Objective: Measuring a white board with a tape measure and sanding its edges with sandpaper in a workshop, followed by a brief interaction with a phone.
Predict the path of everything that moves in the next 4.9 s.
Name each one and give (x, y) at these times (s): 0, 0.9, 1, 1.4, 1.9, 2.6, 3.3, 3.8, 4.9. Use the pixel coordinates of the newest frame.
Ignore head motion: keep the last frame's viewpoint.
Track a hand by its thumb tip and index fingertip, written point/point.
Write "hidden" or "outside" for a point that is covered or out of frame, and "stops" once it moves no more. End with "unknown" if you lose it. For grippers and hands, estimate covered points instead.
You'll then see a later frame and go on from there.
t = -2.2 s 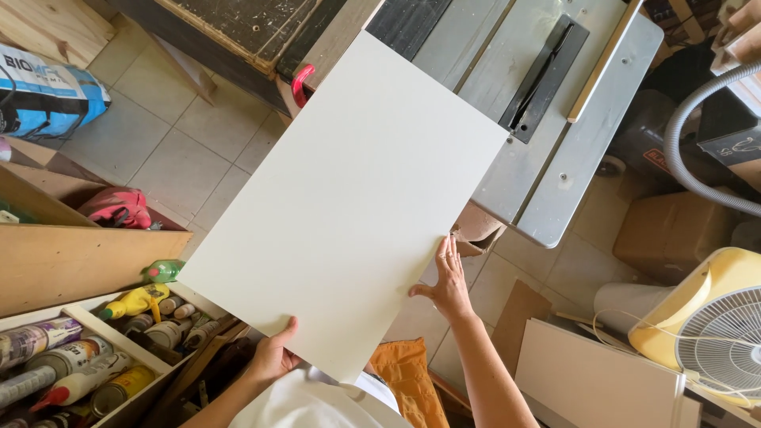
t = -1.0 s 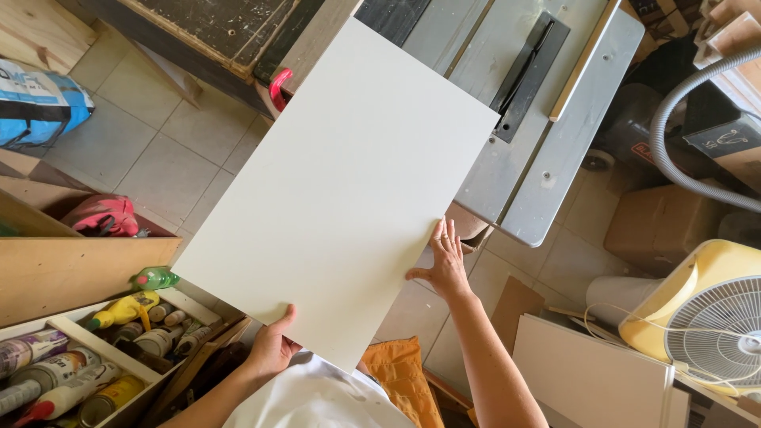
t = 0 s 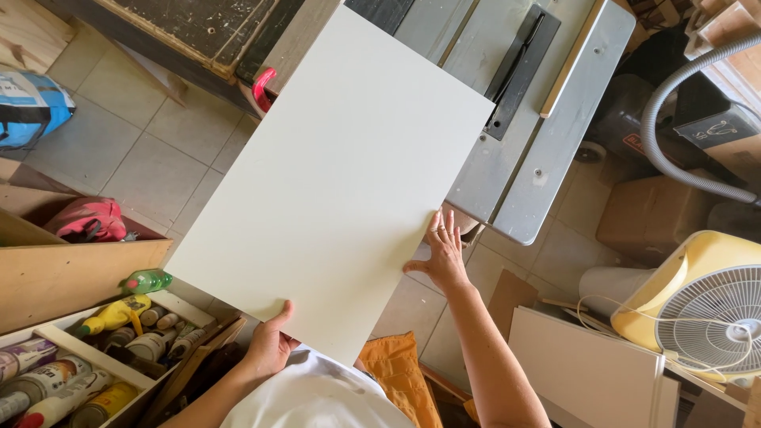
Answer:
white rectangular board: (329, 185) (336, 170) (336, 168) (343, 161) (348, 150) (356, 128) (369, 112) (375, 98) (401, 56)
left hand: (292, 302)/(297, 305) (298, 289)/(305, 291) (299, 288)/(306, 290) (304, 278)/(314, 296) (312, 268)/(317, 274) (321, 249)/(324, 257) (332, 231)/(333, 234) (337, 219)/(334, 230) (358, 189)/(345, 179)
right hand: (400, 268)/(436, 211) (406, 257)/(442, 201) (407, 256)/(443, 200) (411, 250)/(447, 194) (416, 240)/(451, 185) (423, 225)/(460, 168) (433, 207)/(471, 152) (363, 280)/(374, 210) (399, 221)/(400, 152)

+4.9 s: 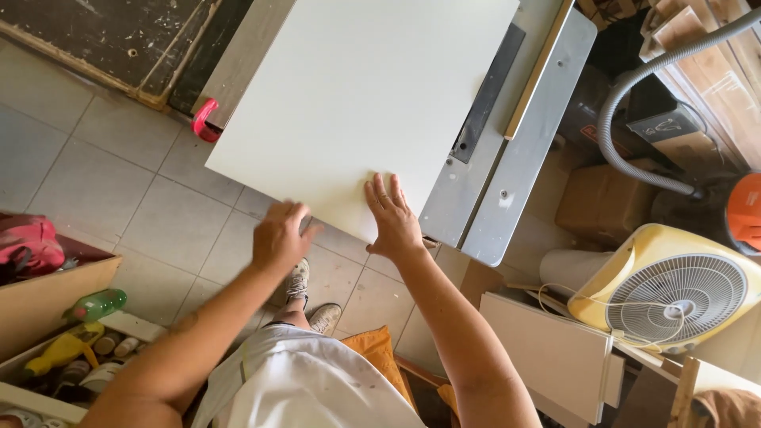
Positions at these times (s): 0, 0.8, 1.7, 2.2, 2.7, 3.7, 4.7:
white rectangular board: (363, 83) (370, 59) (392, 28) (403, 8) outside outside outside
left hand: (324, 229)/(309, 218) (320, 185)/(328, 148) (345, 134)/(352, 98) (355, 111)/(362, 77) (368, 80)/(375, 45) (403, 4)/outside outside
right hand: (369, 255)/(366, 185) (345, 212)/(377, 141) (373, 162)/(402, 95) (389, 131)/(413, 72) (403, 99)/(427, 41) outside outside

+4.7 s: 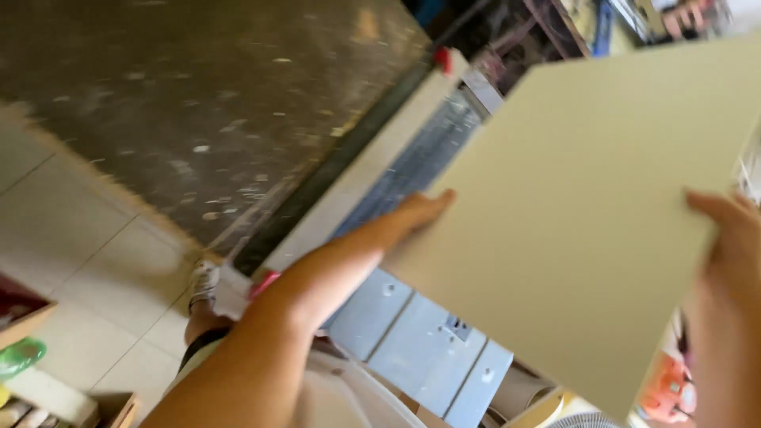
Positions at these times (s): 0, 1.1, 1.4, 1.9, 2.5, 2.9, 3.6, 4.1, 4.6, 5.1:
white rectangular board: (589, 208) (158, 65) (149, 52) (159, 45) (161, 56) stops
yellow and black tape measure: hidden outside outside outside outside outside (104, 267) (146, 282) (150, 283) (182, 201)
left hand: (457, 195)/(424, 207) outside (6, 6)/outside outside outside outside outside outside outside outside
right hand: (686, 206)/(689, 182) (266, 145)/(275, 162) (224, 129)/(256, 170) (217, 153)/(238, 185) outside/(24, 62) outside (127, 277)/(147, 286) (163, 280)/(161, 299) (162, 280)/(158, 299) (201, 203)/(202, 212)

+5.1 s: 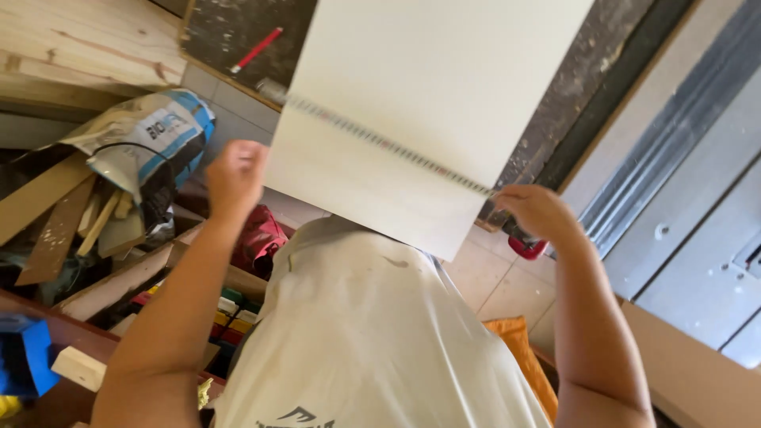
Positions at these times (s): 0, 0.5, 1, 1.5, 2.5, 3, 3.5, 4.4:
yellow and black tape measure: (518, 216) (556, 159) (559, 150) (561, 155) (553, 162) (664, 28) outside outside
left hand: (265, 149)/(254, 150) (295, 167)/(285, 166) (295, 169)/(283, 173) (296, 167)/(283, 173) (294, 165)/(283, 170) (376, 98)/(367, 100) (384, 82)/(371, 89) (380, 85)/(366, 94)
right hand: (500, 200)/(492, 203) (535, 144)/(530, 147) (546, 133)/(531, 151) (541, 138)/(531, 160) (527, 145)/(522, 158) (636, 3)/(626, 11) outside outside

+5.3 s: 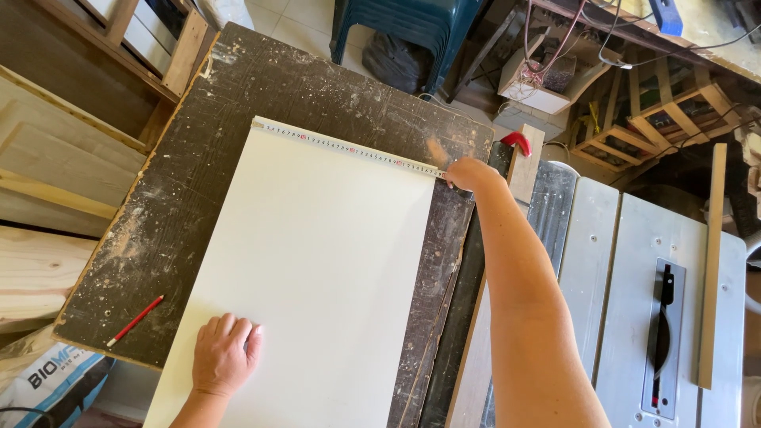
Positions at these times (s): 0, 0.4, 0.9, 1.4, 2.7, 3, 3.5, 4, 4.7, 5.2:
yellow and black tape measure: (460, 183) (459, 223) (429, 336) (326, 345) (333, 338) (333, 338) (340, 348) (169, 247) (129, 255) (129, 255)
left hand: (257, 327)/(246, 336) (258, 327)/(247, 337) (264, 323)/(250, 334) (260, 327)/(247, 335) (295, 338)/(287, 342) (298, 337)/(297, 345) (352, 371)/(337, 320) (192, 249)/(168, 241) (139, 307)/(107, 291) outside
right hand: (458, 183)/(451, 186) (433, 211)/(433, 223) (396, 315)/(396, 322) (312, 366)/(335, 334) (509, 420)/(501, 416) (472, 416)/(466, 415) outside outside outside outside

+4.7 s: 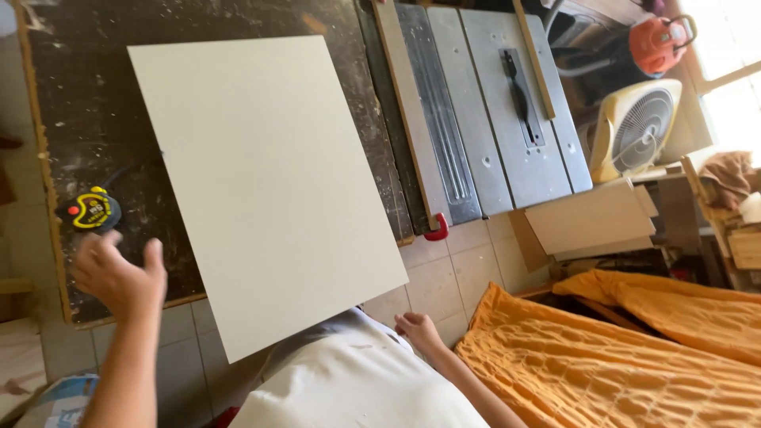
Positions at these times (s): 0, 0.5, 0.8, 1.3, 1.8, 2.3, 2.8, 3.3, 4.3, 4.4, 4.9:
white rectangular board: (271, 184) (271, 184) (271, 184) (271, 184) (271, 184) (271, 184) (271, 184) (257, 171) (259, 170) (255, 171) (251, 172)
small piece of sandpaper: hidden hidden hidden outside outside (342, 372) (358, 248) (386, 229) (411, 267) (404, 251) (413, 272)
left hand: (154, 240)/(116, 235) (279, 295)/(293, 294) (338, 285)/(356, 250) outside outside (344, 389)/(329, 383) (354, 265)/(370, 244) (378, 243)/(392, 225) (392, 263)/(407, 256) (392, 258)/(406, 252) (397, 277)/(411, 266)
right hand: (398, 317)/(397, 330) (387, 297)/(384, 304) (384, 333)/(347, 316) (335, 305)/(331, 307) (338, 305)/(335, 308) (350, 352)/(333, 352) (384, 272)/(379, 272) (384, 282)/(385, 278) (379, 286)/(380, 282) (377, 288)/(378, 284) (372, 294)/(373, 289)

